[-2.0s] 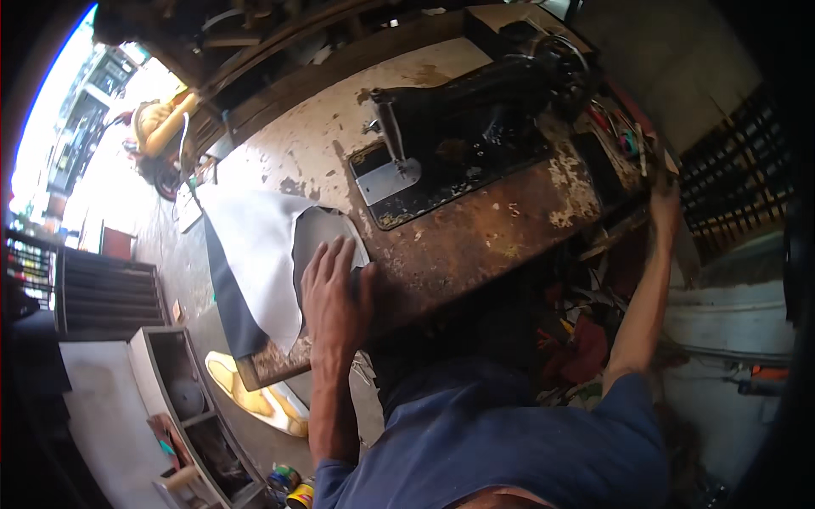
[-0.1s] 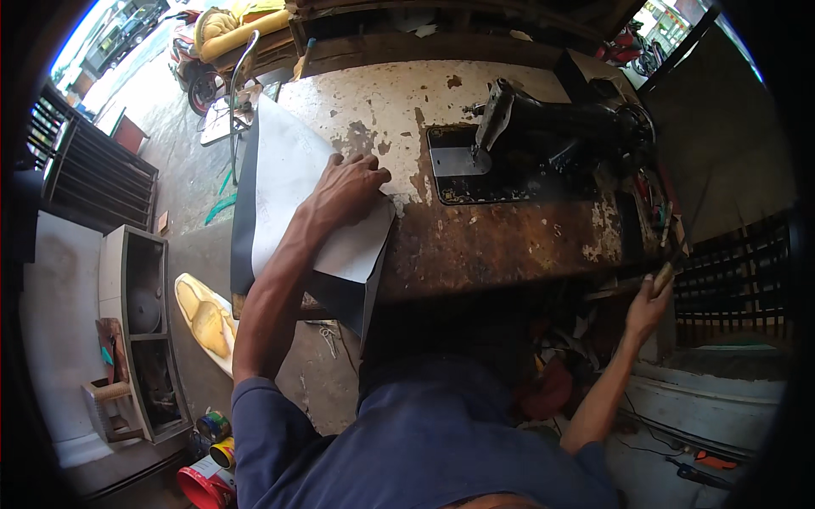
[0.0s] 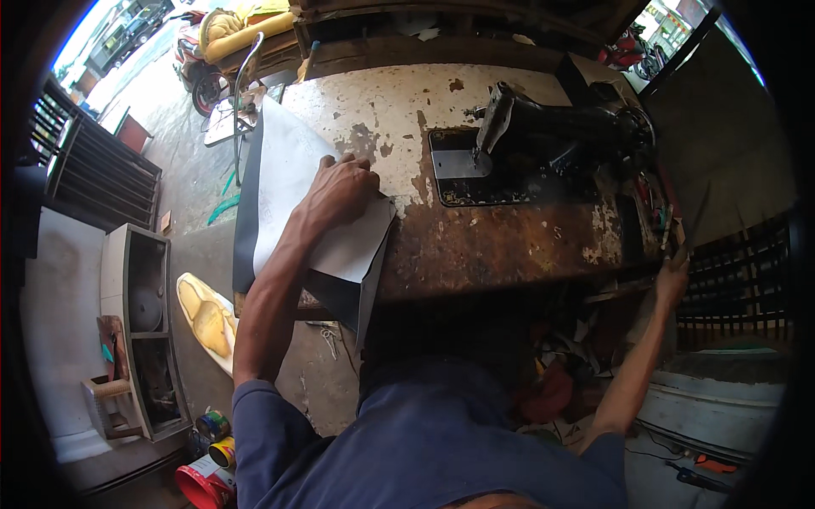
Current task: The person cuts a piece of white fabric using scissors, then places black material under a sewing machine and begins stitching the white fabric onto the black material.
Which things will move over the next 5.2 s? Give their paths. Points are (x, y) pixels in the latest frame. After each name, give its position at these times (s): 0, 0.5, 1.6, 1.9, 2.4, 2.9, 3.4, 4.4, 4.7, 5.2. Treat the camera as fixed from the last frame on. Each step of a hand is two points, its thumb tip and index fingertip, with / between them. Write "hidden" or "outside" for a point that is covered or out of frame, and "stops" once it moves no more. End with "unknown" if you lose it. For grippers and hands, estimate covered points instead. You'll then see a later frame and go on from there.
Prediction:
black vinyl cover with white-backed panels: (303, 216) (305, 231) (313, 248) (318, 237) (350, 203) (364, 195) (382, 169) stops
left hand: (362, 194)/(366, 195) (380, 203)/(380, 199) (393, 228)/(387, 223) (402, 215)/(397, 213) (455, 179)/(455, 175) (455, 168)/(456, 163) (432, 182)/(440, 164) (464, 214)/(472, 188) stops
right hand: (669, 255)/(686, 252) (468, 205)/(474, 193) (427, 238)/(419, 239) (419, 217)/(423, 211) (471, 199)/(471, 194) (479, 208)/(472, 188) (481, 206)/(474, 186) (487, 174)/(489, 174) (483, 193)/(487, 189) (632, 95)/(635, 92)

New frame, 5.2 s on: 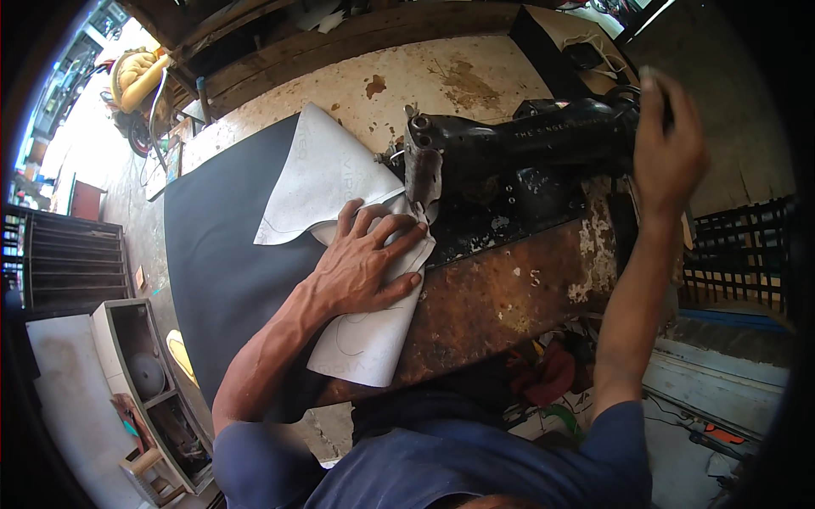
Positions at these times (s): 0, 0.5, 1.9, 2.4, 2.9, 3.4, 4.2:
black vinyl cover with white-backed panels: (299, 248) (302, 246) (301, 254) (299, 230) (303, 223) (304, 225) (292, 232)
left hand: (411, 277)/(423, 228) (412, 274)/(426, 228) (301, 281)/(286, 253) (294, 254)/(288, 227) (295, 245)/(290, 219) (294, 245)/(290, 219) (408, 270)/(414, 222)
right hand: (645, 80)/(647, 73) (664, 103)/(660, 101) (434, 250)/(423, 239) (441, 254)/(424, 245) (441, 248)/(426, 237) (438, 249)/(425, 236) (580, 168)/(573, 154)

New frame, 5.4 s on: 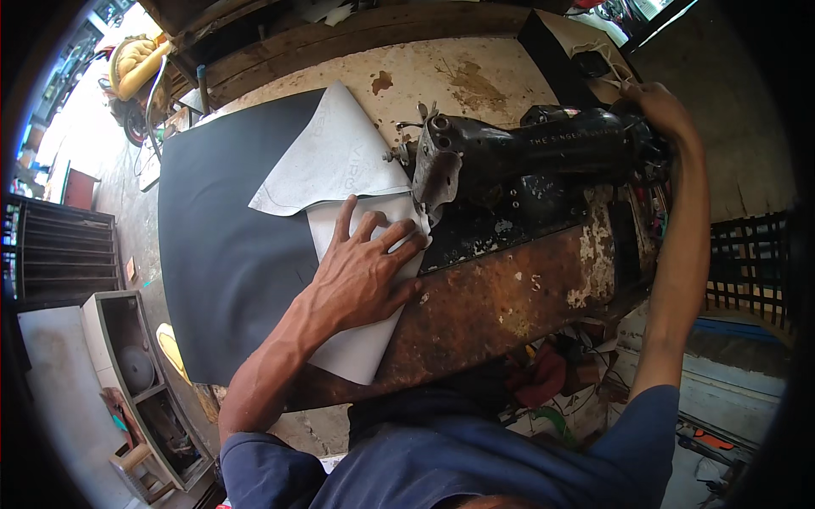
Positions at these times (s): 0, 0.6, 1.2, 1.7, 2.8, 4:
right hand: (621, 85)/(628, 98) (459, 143)/(454, 127) (436, 247)/(430, 230) (437, 245)/(430, 233) (438, 238)/(428, 220) (439, 246)/(426, 224)

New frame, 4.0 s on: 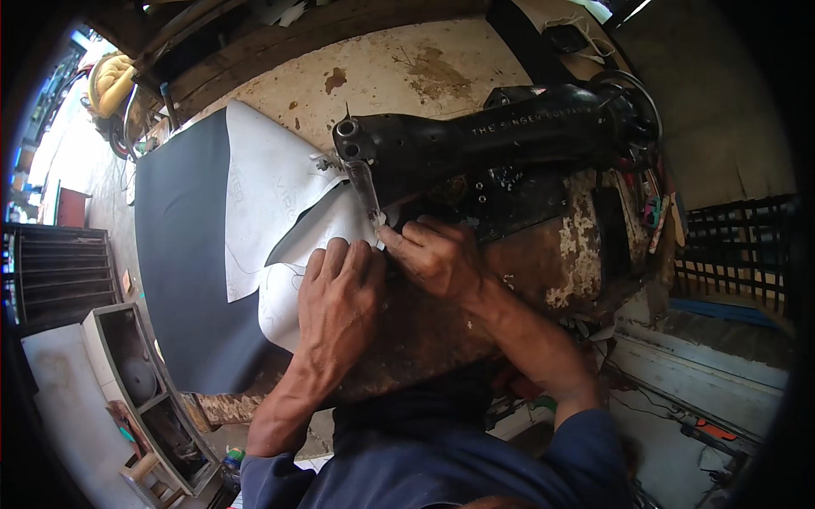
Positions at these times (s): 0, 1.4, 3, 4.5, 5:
black vinyl cover with white-backed panels: (255, 242) (253, 239) (253, 245) (267, 231) (274, 211)
left hand: (377, 286)/(372, 269) (370, 274)/(366, 268) (383, 268)/(383, 247) (216, 181)/(218, 152) (255, 208)/(240, 171)

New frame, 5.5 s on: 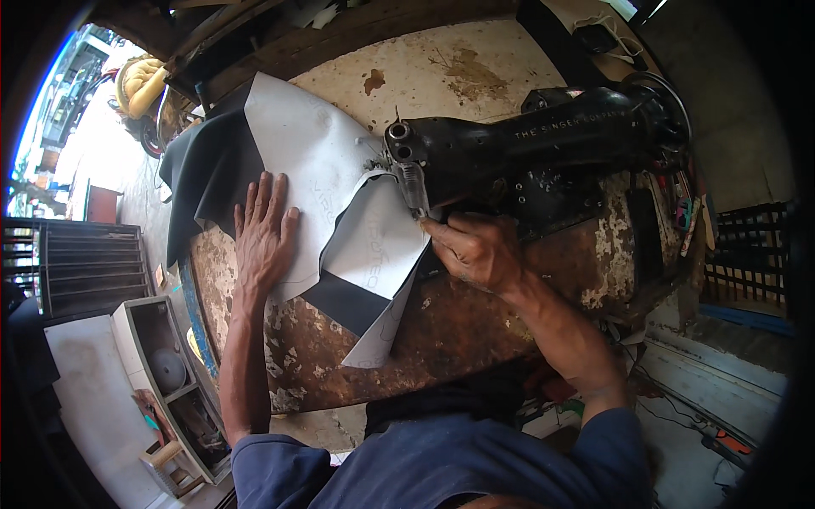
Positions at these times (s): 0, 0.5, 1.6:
black vinyl cover with white-backed panels: (312, 216) hidden (257, 301)
right hand: (439, 240)/(424, 223) (447, 220)/(440, 210) (367, 293)/(358, 271)

